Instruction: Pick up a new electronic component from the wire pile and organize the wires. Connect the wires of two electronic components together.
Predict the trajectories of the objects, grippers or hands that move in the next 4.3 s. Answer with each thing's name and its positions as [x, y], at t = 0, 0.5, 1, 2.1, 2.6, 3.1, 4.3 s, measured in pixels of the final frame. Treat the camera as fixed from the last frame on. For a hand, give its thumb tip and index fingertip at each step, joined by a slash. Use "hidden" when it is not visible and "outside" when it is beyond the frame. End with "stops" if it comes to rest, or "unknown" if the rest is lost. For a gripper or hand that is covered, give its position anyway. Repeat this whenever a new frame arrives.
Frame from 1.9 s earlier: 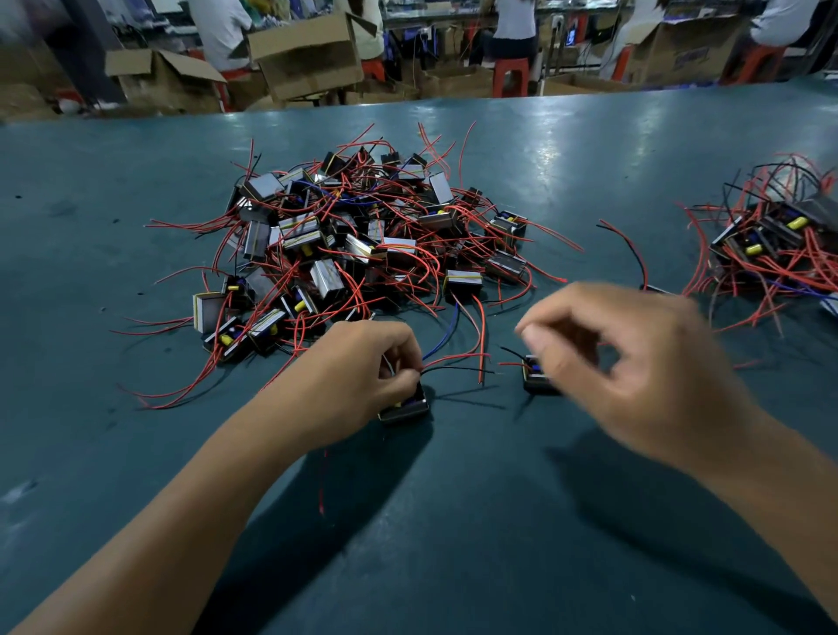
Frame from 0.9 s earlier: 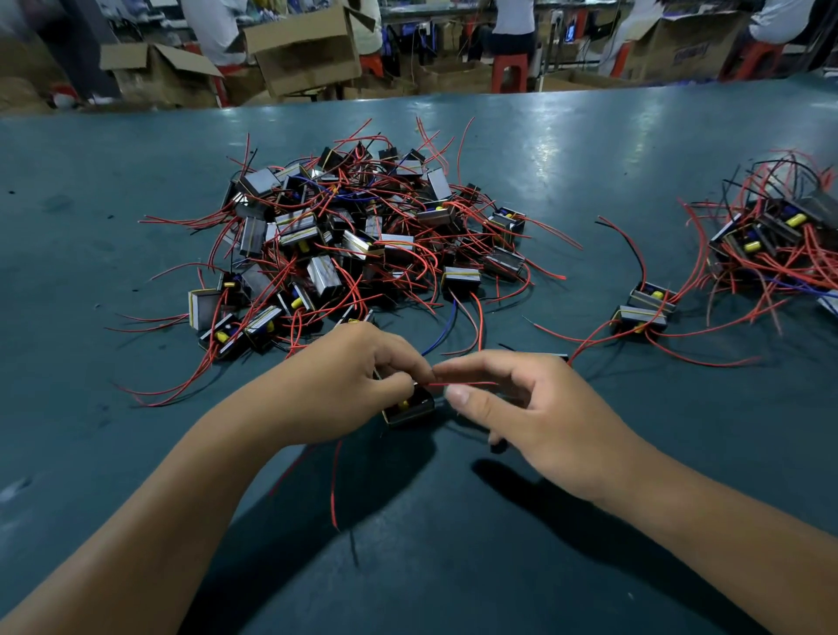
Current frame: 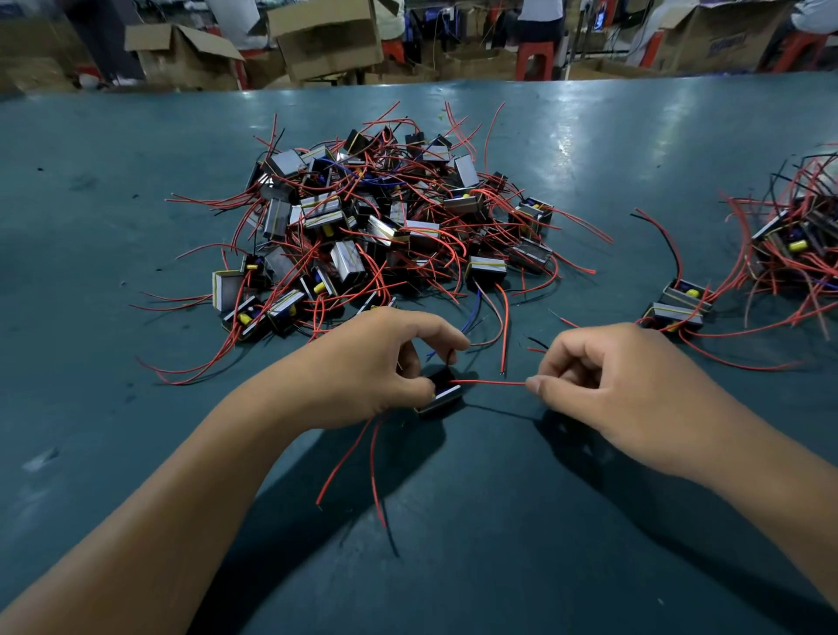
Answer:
black electronic module with yellow part and red and black wires: [439, 393] [432, 396] hidden hidden [453, 403] stops
left hand: [432, 387]/[467, 357] [401, 282]/[431, 260] [521, 396]/[521, 389] [507, 389]/[509, 395] [495, 360]/[496, 372] [493, 350]/[490, 360] [495, 352]/[499, 362]
right hand: [525, 383]/[547, 399] [538, 386]/[548, 384] [540, 400]/[557, 396] [575, 356]/[574, 354] [527, 360]/[531, 351] [521, 348]/[524, 347] [511, 346]/[509, 351]

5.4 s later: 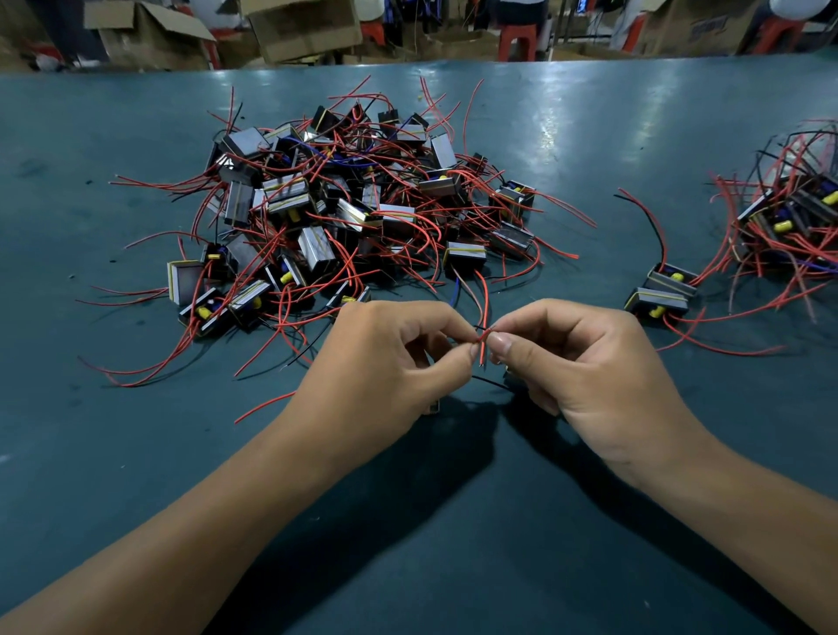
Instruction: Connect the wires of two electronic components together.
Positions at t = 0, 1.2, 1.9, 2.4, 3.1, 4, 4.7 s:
black electronic module with yellow part and red and black wires: [513, 380] hidden hidden hidden [543, 383] [521, 404] [527, 405]
left hand: [473, 346]/[476, 360] [475, 345]/[488, 342] [474, 331]/[481, 324] [466, 345]/[479, 331] [450, 333]/[450, 338] [479, 366]/[456, 351] [468, 350]/[460, 356]
right hand: [492, 338]/[488, 344] [487, 337]/[488, 342] [484, 344]/[493, 355] [488, 353]/[491, 356] [480, 378]/[485, 388] [482, 356]/[493, 367] [491, 341]/[491, 341]

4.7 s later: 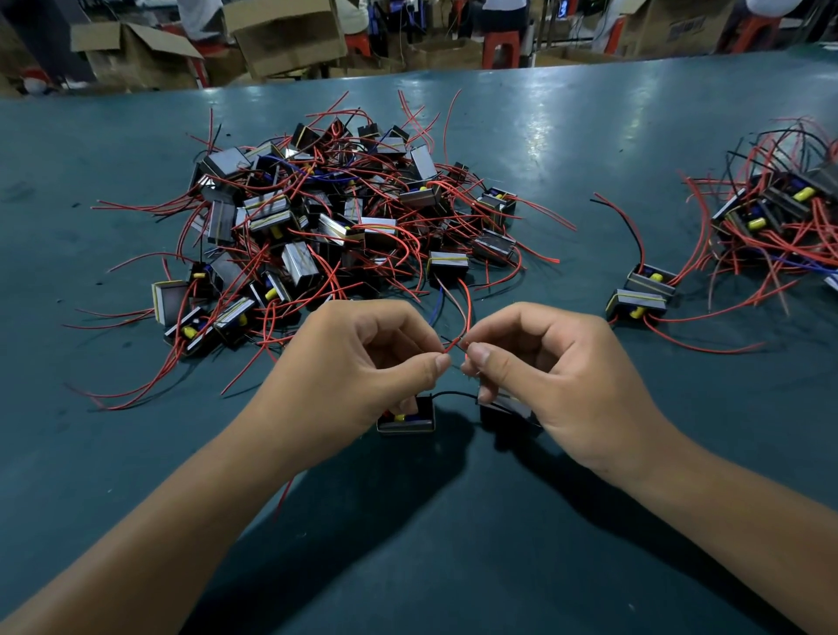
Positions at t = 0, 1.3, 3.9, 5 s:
black electronic module with yellow part and red and black wires: [406, 415] [416, 422] [420, 437] [424, 432]
black electronic module with yellow part and red and black wires: [507, 411] [501, 401] [481, 417] [503, 397]
left hand: [448, 359]/[439, 365] [464, 364]/[459, 374] [452, 355]/[445, 353] [455, 356]/[473, 357]
right hand: [471, 350]/[469, 350] [463, 351]/[465, 360] [460, 392]/[464, 393] [468, 354]/[475, 365]

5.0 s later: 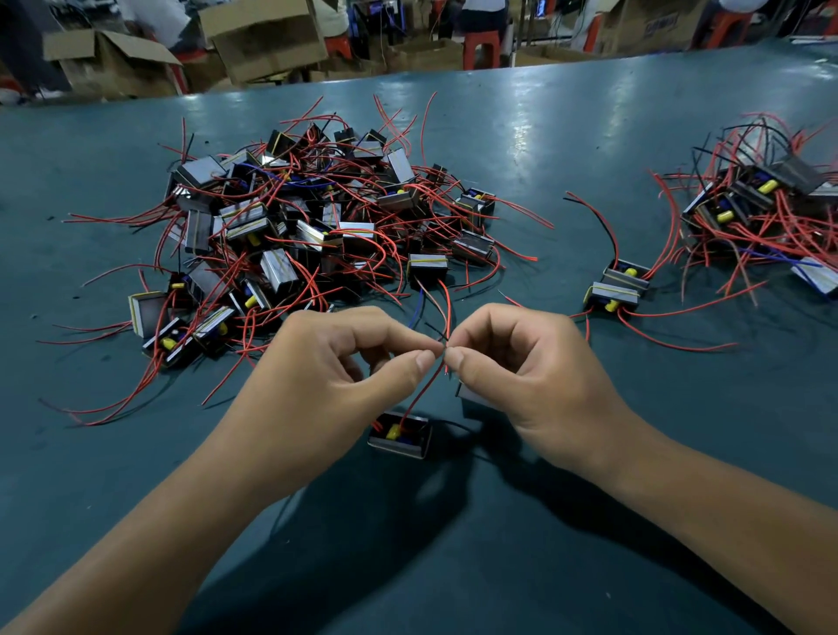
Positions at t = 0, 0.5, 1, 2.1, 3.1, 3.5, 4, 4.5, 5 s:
black electronic module with yellow part and red and black wires: [401, 435] [400, 437] [401, 443] [400, 447] [420, 444] [414, 439] [403, 433] [399, 426] [406, 430]
black electronic module with yellow part and red and black wires: [478, 397] [477, 403] [477, 427] [477, 445] [464, 414] [471, 407] [479, 400] stops
left hand: [429, 358]/[446, 358] [427, 356]/[446, 340] [425, 359]/[435, 356] [422, 376]/[444, 385] [442, 363]/[431, 374] [439, 346]/[433, 371] [436, 366]/[427, 384] [427, 365]/[421, 381] [450, 365]/[446, 371]
right hand: [444, 355]/[451, 366] [445, 367]/[445, 372] [444, 401]/[447, 400] [443, 417]/[440, 416] [440, 385]/[450, 389] [441, 369]/[445, 378] [447, 356]/[444, 360] [443, 352]/[449, 361] [448, 346]/[450, 373]

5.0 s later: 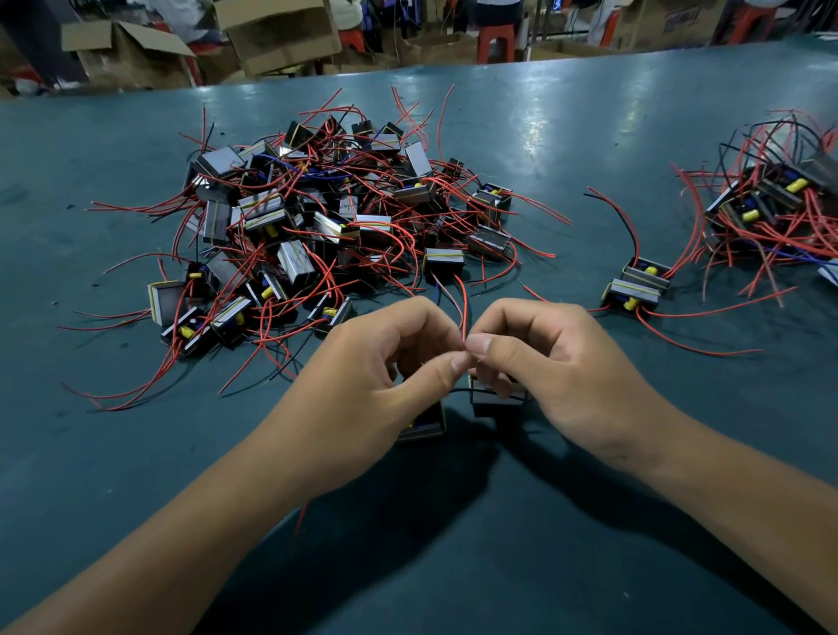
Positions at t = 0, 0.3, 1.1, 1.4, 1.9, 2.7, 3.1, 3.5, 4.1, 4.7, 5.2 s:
black electronic module with yellow part and red and black wires: [424, 422] [419, 423] [417, 432] [419, 432] [419, 433] [416, 429] [417, 419] [414, 418] [407, 396] [423, 412] [422, 409]
black electronic module with yellow part and red and black wires: [498, 395] [502, 404] [499, 413] [499, 412] [500, 414] [506, 416] [502, 415] [500, 416] [518, 403] [536, 411] [546, 402]
left hand: [470, 359]/[465, 364] [465, 353]/[459, 368] [468, 353]/[468, 362] [472, 358]/[469, 365] [468, 356]/[465, 363] [463, 350]/[462, 359] [463, 357]/[463, 363] [456, 345]/[456, 355] [401, 317]/[424, 305] [431, 383]/[443, 367] [438, 401]/[463, 405]
right hand: [468, 340]/[468, 367] [473, 338]/[469, 367] [470, 350]/[474, 375] [479, 355]/[474, 376] [481, 355]/[479, 376] [477, 347]/[479, 371] [476, 345]/[480, 367] [483, 346]/[475, 357] [489, 368]/[484, 370] [503, 354]/[486, 362] [494, 430]/[495, 421]

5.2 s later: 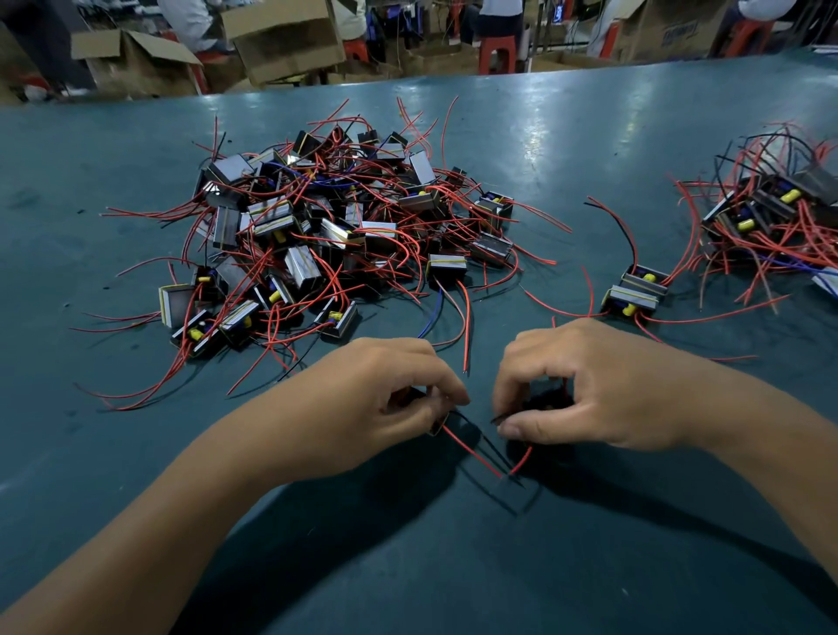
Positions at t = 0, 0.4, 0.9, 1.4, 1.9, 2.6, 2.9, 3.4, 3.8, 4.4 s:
black electronic module with yellow part and red and black wires: [426, 410] [405, 410] [398, 410] [391, 411] [403, 416] [407, 420] [413, 421] [421, 419] [416, 424] [417, 440]
black electronic module with yellow part and red and black wires: [547, 403] [565, 399] [565, 413] [543, 407] [515, 420] [507, 418] [508, 412] [511, 406] hidden hidden
left hand: [442, 402]/[466, 406] [454, 420]/[438, 429] [475, 422]/[481, 393] [453, 363]/[442, 391] [449, 355]/[441, 374] [451, 353]/[438, 373] [456, 351]/[445, 374] [462, 344]/[453, 365] [466, 341]/[449, 351] [456, 357]/[438, 375]
right hand: [496, 431]/[497, 422] [512, 411]/[524, 406] [498, 391]/[510, 388] [494, 352]/[478, 347] [475, 363]/[467, 357] [473, 346]/[472, 348] [467, 345]/[471, 348] [465, 340]/[469, 348] [459, 362]/[464, 368] [456, 385]/[461, 388]

